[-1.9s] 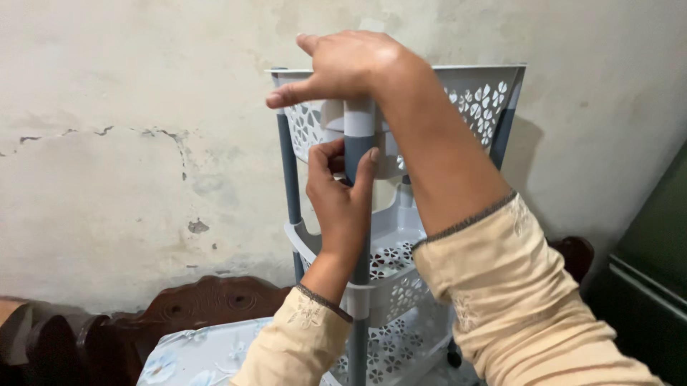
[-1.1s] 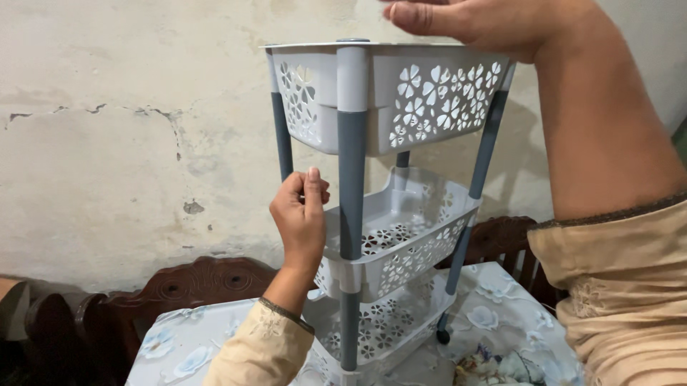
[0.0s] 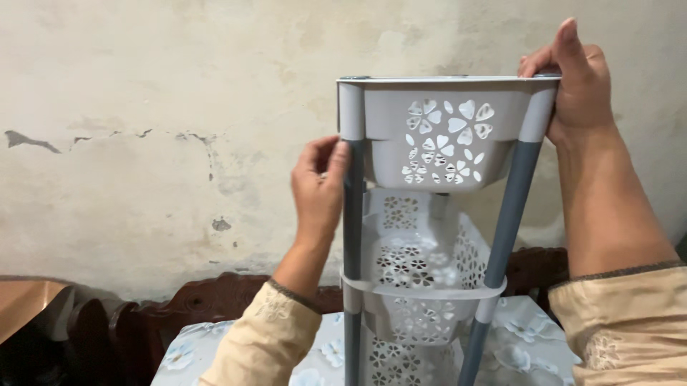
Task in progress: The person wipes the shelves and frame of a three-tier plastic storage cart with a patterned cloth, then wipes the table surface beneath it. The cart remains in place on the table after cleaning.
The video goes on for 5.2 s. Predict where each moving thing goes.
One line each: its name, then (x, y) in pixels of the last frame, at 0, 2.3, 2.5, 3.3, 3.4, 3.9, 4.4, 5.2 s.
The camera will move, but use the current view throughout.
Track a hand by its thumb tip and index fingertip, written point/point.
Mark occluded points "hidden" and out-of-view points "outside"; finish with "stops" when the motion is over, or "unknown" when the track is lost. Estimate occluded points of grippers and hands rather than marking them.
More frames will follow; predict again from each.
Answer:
grey three-tier plastic storage cart: (416, 257) (433, 258) (437, 259) (404, 268) (406, 272) (394, 270) (380, 271) (379, 271)
left hand: (341, 145)/(336, 138) (444, 166)/(405, 137) (442, 168)/(401, 139) (318, 162)/(312, 148) (289, 151)/(283, 139) (320, 141)/(288, 120) (318, 150)/(288, 129) (323, 147)/(292, 132)
right hand: (573, 32)/(533, 81) (340, 68)/(355, 41) (364, 10)/(386, 7) (489, 95)/(507, 95) (521, 79)/(537, 85) (318, 61)/(345, 67) (272, 57)/(302, 80) (202, 60)/(228, 45)

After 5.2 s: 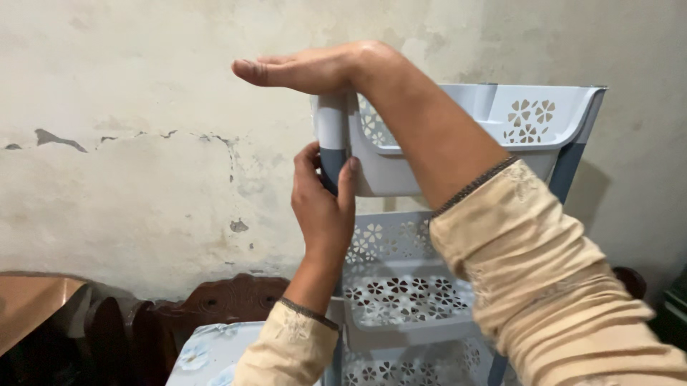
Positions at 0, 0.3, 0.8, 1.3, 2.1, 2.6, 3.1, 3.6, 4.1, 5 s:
grey three-tier plastic storage cart: (406, 284) (404, 280) (399, 285) (418, 277) (430, 269) (434, 279) (429, 275) (429, 275) (401, 280) (391, 282)
patterned cloth: hidden hidden hidden outside outside outside outside (577, 380) (438, 284) (457, 322)
left hand: (350, 158)/(319, 142) (355, 162)/(301, 140) (356, 173)/(308, 148) (351, 229)/(341, 229) (345, 233)/(337, 246) (341, 262)/(320, 248) outside/(453, 385) (408, 318)/(410, 303) (350, 290)/(321, 252) (352, 299)/(309, 260)
right hand: (236, 70)/(254, 53) (241, 4)/(254, 9) (259, 83)/(292, 52) (587, 164)/(615, 154) (546, 183)/(543, 206) (565, 262)/(563, 263) outside (587, 367)/(565, 334) (419, 280)/(443, 255) (551, 358)/(524, 316)

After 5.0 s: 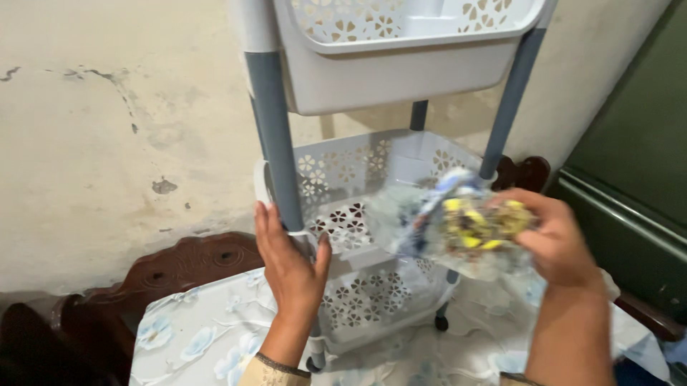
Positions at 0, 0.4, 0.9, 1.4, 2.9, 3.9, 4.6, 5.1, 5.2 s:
grey three-tier plastic storage cart: (360, 209) (376, 204) (373, 201) (361, 214) (330, 233) (331, 232) (330, 241) (349, 216) (349, 216)
patterned cloth: (456, 227) (578, 266) (587, 258) stops
left hand: (326, 236)/(269, 206) (334, 245)/(270, 231) (334, 280)/(298, 272) (329, 307)/(316, 310) (287, 334)/(271, 338) (294, 336)/(239, 348) (290, 278)/(233, 251) (298, 268)/(231, 258) (318, 254)/(259, 255)
right hand: (521, 239)/(493, 209) (597, 247)/(593, 228) (499, 243)/(492, 217) (450, 236)/(448, 228) (302, 222)/(272, 239) (309, 220)/(310, 220) (227, 224)/(225, 229) (248, 209)/(248, 208) (292, 215)/(289, 220)

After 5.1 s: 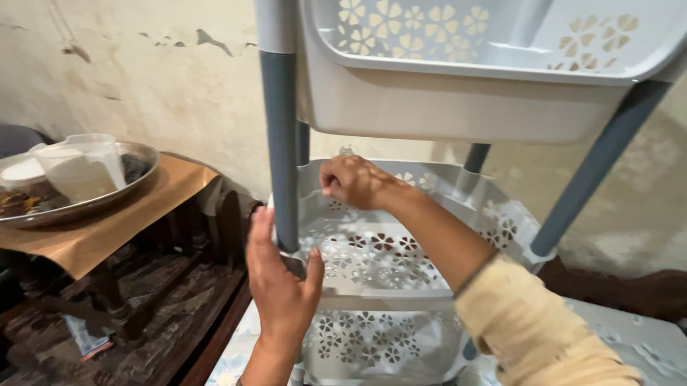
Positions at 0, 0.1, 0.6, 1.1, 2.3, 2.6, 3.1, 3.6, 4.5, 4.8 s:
grey three-tier plastic storage cart: (386, 238) (386, 238) (386, 238) (386, 238) (386, 238) (386, 238) (386, 238) (386, 238) (390, 209) (388, 209)
patterned cloth: outside outside outside outside outside outside outside (386, 282) (369, 304) (370, 306)
left hand: (315, 249)/(266, 210) (328, 246)/(272, 215) (558, 363)/(543, 312) outside outside/(622, 344) (633, 377)/(627, 325) (470, 300)/(470, 282) (295, 161)/(278, 134) (298, 177)/(296, 168) (302, 171)/(296, 163)
right hand: (326, 188)/(327, 188) (350, 210)/(346, 212) (579, 313)/(577, 304) outside/(635, 374) outside (641, 350)/(645, 341) (569, 304)/(582, 276) (371, 130)/(380, 121) (314, 168)/(310, 178) (315, 178)/(312, 175)

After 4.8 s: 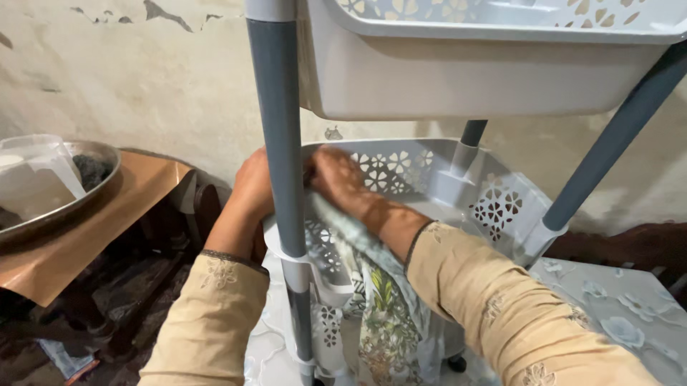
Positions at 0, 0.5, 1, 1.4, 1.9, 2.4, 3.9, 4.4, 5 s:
grey three-tier plastic storage cart: (408, 209) (407, 208) (406, 203) (408, 209) (389, 211) (399, 214) (401, 212) (406, 211) (408, 214)
patterned cloth: (386, 306) (384, 304) (384, 302) (382, 303) (397, 294) (412, 299) (402, 322) (404, 316) (414, 317)
left hand: (300, 171)/(290, 161) (296, 168)/(284, 153) (294, 166)/(283, 147) (297, 170)/(289, 151) (298, 174)/(281, 153) (288, 181)/(285, 153) (299, 174)/(285, 152) (301, 168)/(281, 152) (292, 162)/(271, 142)
right hand: (311, 175)/(307, 171) (311, 169)/(312, 166) (318, 155)/(314, 162) (339, 151)/(342, 149) (439, 149)/(438, 151) (435, 177)/(434, 169) (381, 272)/(356, 270) (432, 253)/(436, 254) (437, 219)/(427, 207)

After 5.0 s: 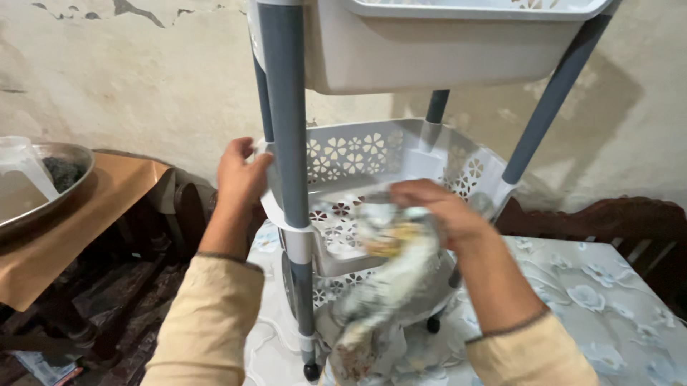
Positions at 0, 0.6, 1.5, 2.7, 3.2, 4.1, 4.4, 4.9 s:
grey three-tier plastic storage cart: (376, 193) (376, 193) (376, 194) (372, 194) (369, 195) (387, 200) (391, 191) (393, 195)
patterned cloth: (384, 284) (541, 302) (490, 291) (474, 296) (454, 297) (385, 243) (377, 245) (417, 336)
left hand: (268, 153)/(247, 136) (482, 245)/(482, 221) (519, 223)/(494, 220) (388, 257)/(375, 252) (383, 254)/(369, 253) (305, 195)/(314, 176) (344, 199)/(320, 193) (338, 197)/(331, 186)
right hand: (404, 199)/(395, 190) (616, 181)/(626, 176) (475, 138)/(472, 129) (465, 232)/(461, 218) (454, 237)/(447, 225) (381, 237)/(379, 217) (348, 256)/(347, 228) (423, 260)/(464, 233)

